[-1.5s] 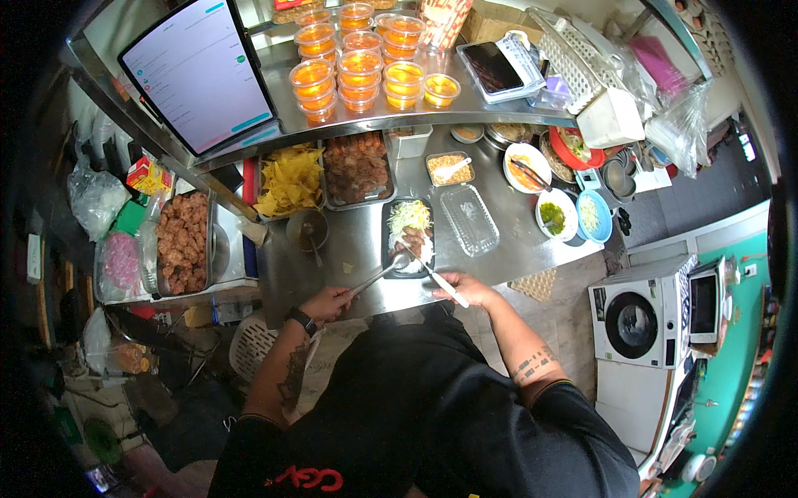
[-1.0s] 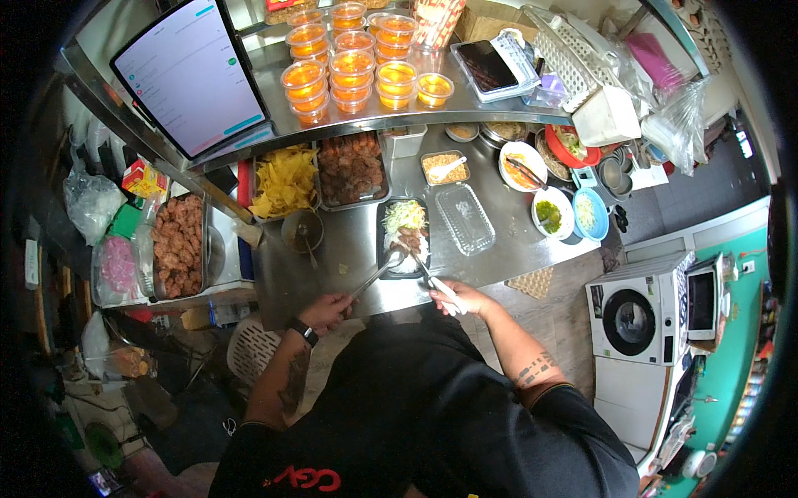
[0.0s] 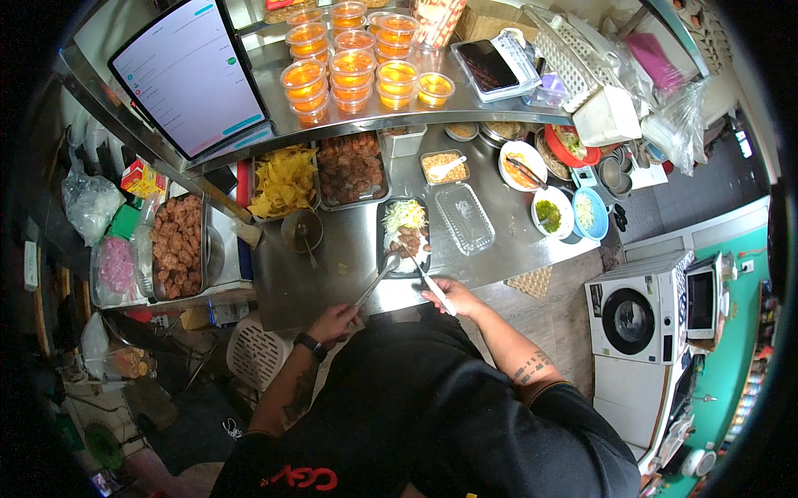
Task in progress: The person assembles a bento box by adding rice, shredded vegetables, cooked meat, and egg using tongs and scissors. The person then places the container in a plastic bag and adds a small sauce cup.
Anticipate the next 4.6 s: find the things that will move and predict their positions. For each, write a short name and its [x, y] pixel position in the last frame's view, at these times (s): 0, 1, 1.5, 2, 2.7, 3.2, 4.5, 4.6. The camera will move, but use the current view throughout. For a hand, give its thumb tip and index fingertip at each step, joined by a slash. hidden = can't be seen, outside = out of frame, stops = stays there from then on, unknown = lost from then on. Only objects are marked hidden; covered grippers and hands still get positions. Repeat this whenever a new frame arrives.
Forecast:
metal tongs: [374, 284] [370, 286] [353, 251] [335, 206] [372, 249] [366, 259] [281, 223] [292, 220]
white-handled kitchen scissors: [430, 283] [440, 280] [440, 277] [455, 277] [439, 264] [441, 268] [454, 254] [454, 254]
piece of grilled meat: hidden hidden hidden [354, 186] [399, 236] [403, 238] hidden hidden
left hand: [353, 306]/[361, 313] [349, 308]/[351, 317] [332, 281]/[333, 285] [316, 230]/[307, 223] [352, 274]/[348, 262] [350, 282]/[342, 271] [283, 260]/[276, 256] [294, 260]/[292, 257]
right hand: [421, 293]/[421, 290] [433, 294]/[435, 286] [432, 290]/[429, 282] [451, 296]/[460, 281] [447, 286]/[447, 265] [447, 288]/[447, 267] [437, 297]/[440, 286] [434, 298]/[436, 288]

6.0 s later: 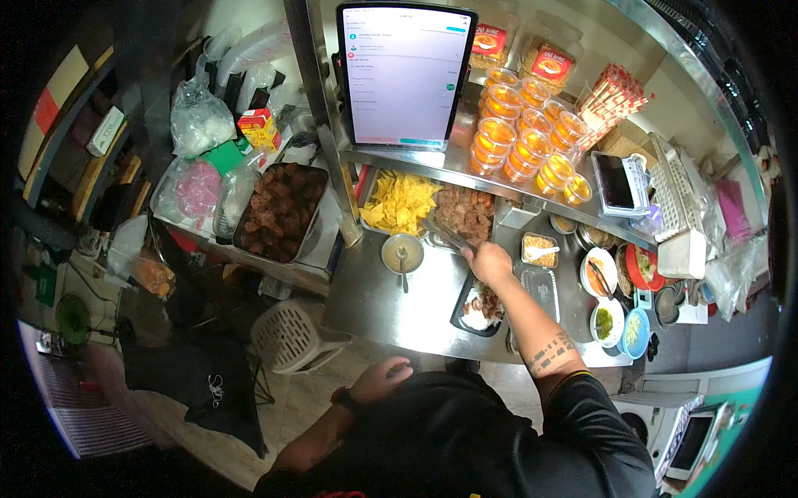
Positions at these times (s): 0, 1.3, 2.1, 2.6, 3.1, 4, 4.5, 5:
metal tongs: [449, 237] [521, 313] [510, 339] [515, 341] [508, 339] [528, 323] [521, 332] [511, 318]
yellow egg slice: hidden [483, 297] [477, 319] [477, 318] [475, 317] [482, 316] [481, 321] [477, 321]
yellow egg slice: hidden hidden hidden [465, 315] [445, 317] [420, 310] stops
left hand: [409, 371]/[407, 363] [414, 346]/[411, 337] [471, 310]/[472, 301] [459, 314]/[456, 307] [436, 319]/[432, 316] [463, 323]/[463, 314] stops
right hand: [464, 251]/[471, 244] [538, 329]/[536, 325] [519, 362]/[525, 354] [523, 362]/[529, 354] [514, 360]/[520, 355] [551, 335]/[552, 328] [544, 344]/[543, 337] [532, 326]/[532, 319]

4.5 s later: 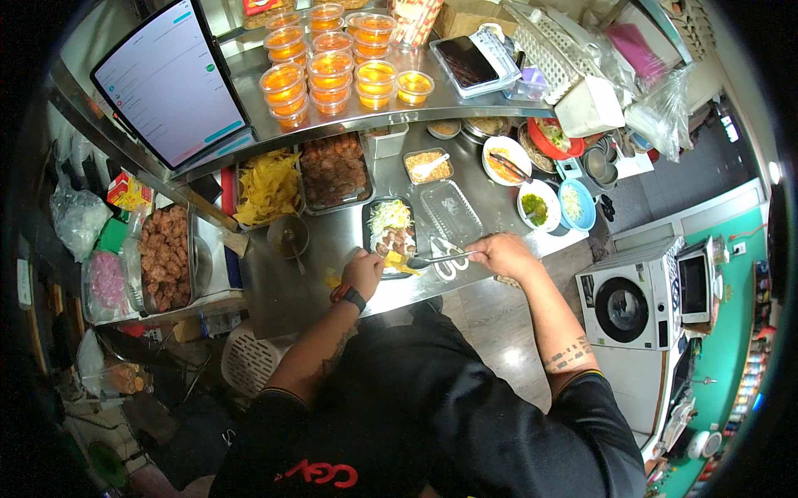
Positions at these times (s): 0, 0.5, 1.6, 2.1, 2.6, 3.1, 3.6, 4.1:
metal tongs: [439, 258] [421, 248] [435, 274] [470, 264] [400, 132] [391, 128] stops
black bento tray with food: [391, 237] [391, 237] [391, 237] [391, 237] [391, 237] [391, 237] [400, 261] [466, 273]
yellow egg slice: [333, 280] [333, 280] [337, 280] [273, 180] hidden hidden hidden hidden
left hand: [381, 264]/[378, 264] [384, 269]/[379, 260] [350, 292]/[327, 273] [289, 199]/[257, 178] [359, 333]/[351, 315] [367, 278]/[360, 260] [378, 305]/[362, 289] [446, 314]/[429, 301]
right hand: [472, 258]/[469, 251] [450, 246]/[447, 238] [458, 293]/[461, 281] [476, 290]/[479, 281] [412, 146]/[417, 145] [447, 257]/[450, 250] [458, 250]/[458, 233] [521, 228]/[523, 210]

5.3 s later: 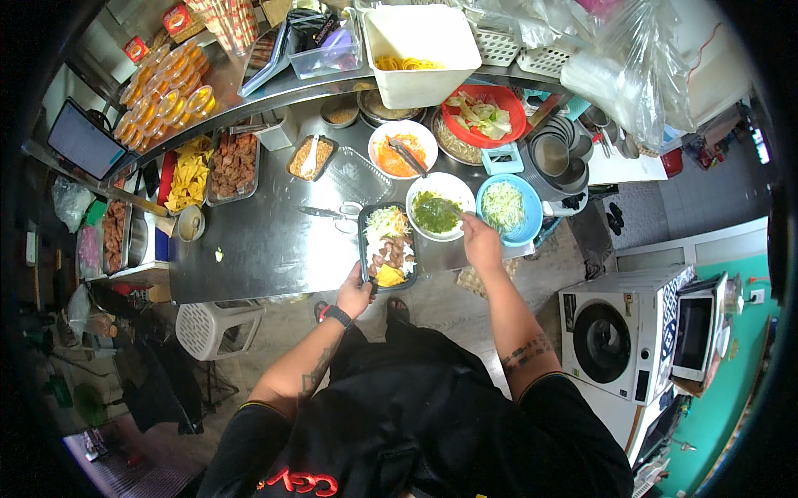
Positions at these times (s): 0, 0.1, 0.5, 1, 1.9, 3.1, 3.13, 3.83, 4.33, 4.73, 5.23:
black bento tray with food: [388, 247] [388, 247] [388, 247] [388, 246] [387, 246] [352, 290] [345, 291] [274, 246] [282, 218] stops
metal spoon: [463, 217] [465, 206] [450, 233] [455, 230] [413, 259] [457, 227] stops
white plastic soup spoon: [311, 158] [311, 158] [311, 158] [311, 158] [311, 158] [311, 158] [311, 158] [325, 162] [329, 159] [298, 181] [284, 200]
left hand: [369, 283]/[363, 262] [368, 280]/[357, 261] [363, 270]/[358, 255] [364, 279]/[360, 264] [367, 281]/[365, 271] [338, 325]/[331, 319] [333, 326]/[326, 320] [281, 289]/[275, 284] [283, 264]/[277, 254] [288, 305]/[279, 295] [333, 399]/[330, 395]
right hand: [466, 223]/[466, 215] [478, 225]/[478, 216] [462, 237]/[455, 234] [468, 237]/[461, 232] [434, 273]/[429, 261] [401, 251]/[401, 241] [390, 243]/[391, 234] [340, 143]/[343, 141] [342, 156]/[347, 158] [324, 172]/[325, 176] [311, 190]/[312, 190]

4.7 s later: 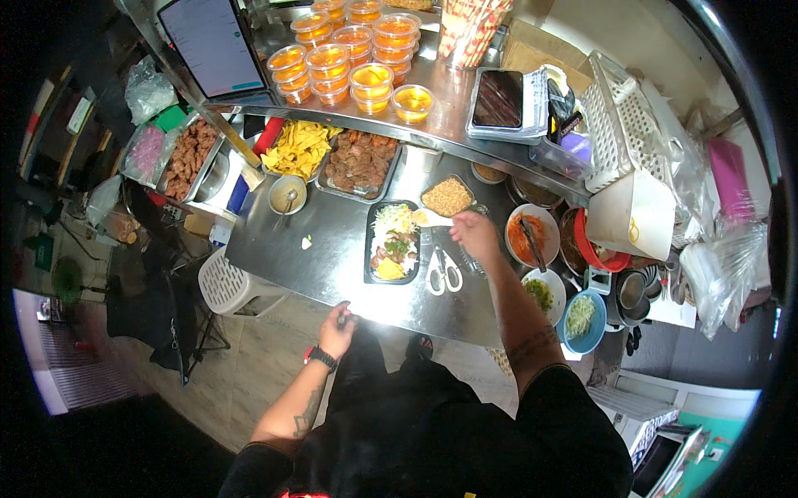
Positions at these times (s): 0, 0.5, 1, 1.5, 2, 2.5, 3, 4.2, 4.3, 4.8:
black bento tray with food: [393, 242] [393, 242] [393, 242] [389, 249] [375, 275] [373, 275] [371, 273] [372, 281] [371, 281] [368, 274]
clear plastic lid: [478, 249] [478, 249] [478, 249] [479, 240] [454, 263] [371, 274] [371, 272] [372, 280] [371, 280] [368, 274]
white plastic soup spoon: [434, 219] [418, 235] [453, 197] stops
left hand: [354, 319]/[347, 305] [344, 412]/[341, 406] [332, 345]/[330, 347] [365, 278]/[366, 279] [373, 315]/[372, 312] [332, 274]/[333, 261] [340, 264]/[347, 251] [354, 272]/[343, 246] [351, 270]/[340, 256] [357, 262]/[375, 262]
right hand: [454, 219]/[451, 221] [436, 231]/[436, 230] [471, 198]/[469, 200] [472, 270]/[489, 246] [447, 292]/[470, 266] [383, 302]/[395, 264] [374, 306]/[390, 269] [400, 314]/[410, 305] [412, 298]/[418, 294] [394, 314]/[413, 307]

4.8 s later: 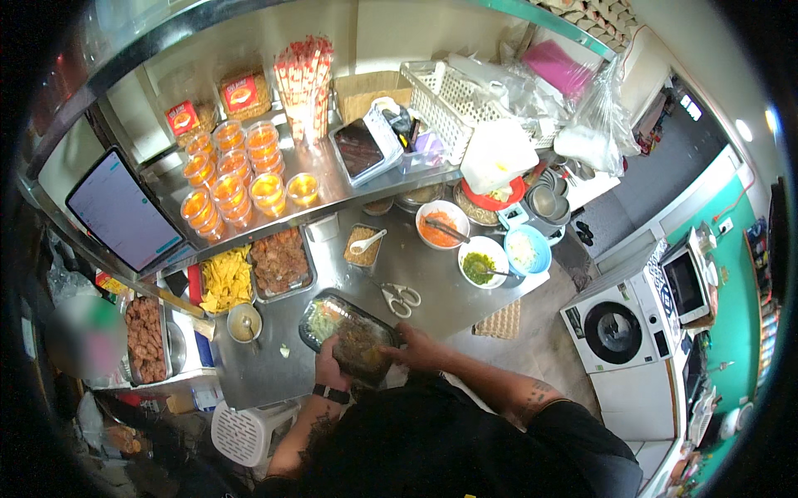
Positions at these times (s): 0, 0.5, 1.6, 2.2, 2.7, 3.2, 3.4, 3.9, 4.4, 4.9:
black bento tray with food: [349, 336] [378, 333] [331, 345] [351, 365] [344, 364] [346, 349] [320, 348] [329, 352] [303, 340] [340, 338]
clear plastic lid: [349, 335] [379, 331] [338, 340] [356, 362] [350, 361] [351, 347] [324, 346] [332, 350] [308, 337] [342, 336]
thin rubber band: hidden hidden hidden [313, 295] [366, 343] [361, 343] [324, 344] [331, 346] [307, 329] [341, 328]
chopsticks in red and white wrapper: hidden hidden hidden hidden hidden hidden hidden [325, 86] [366, 142] [366, 322]
left hand: [334, 334]/[346, 327] [367, 340]/[374, 326] [326, 354]/[339, 339] [343, 375]/[351, 354] [337, 375]/[342, 356] [337, 364]/[330, 336] [312, 360]/[294, 336] [318, 361]/[303, 347] [295, 344]/[282, 334] [325, 343]/[317, 332]
right hand: [390, 350]/[398, 337] [502, 167]/[500, 163] [355, 315]/[351, 308] [313, 300]/[311, 303] [373, 349]/[365, 340] [382, 323]/[376, 306] [370, 338]/[363, 318] [326, 53]/[333, 57] [407, 91]/[389, 102] [342, 289]/[350, 286]

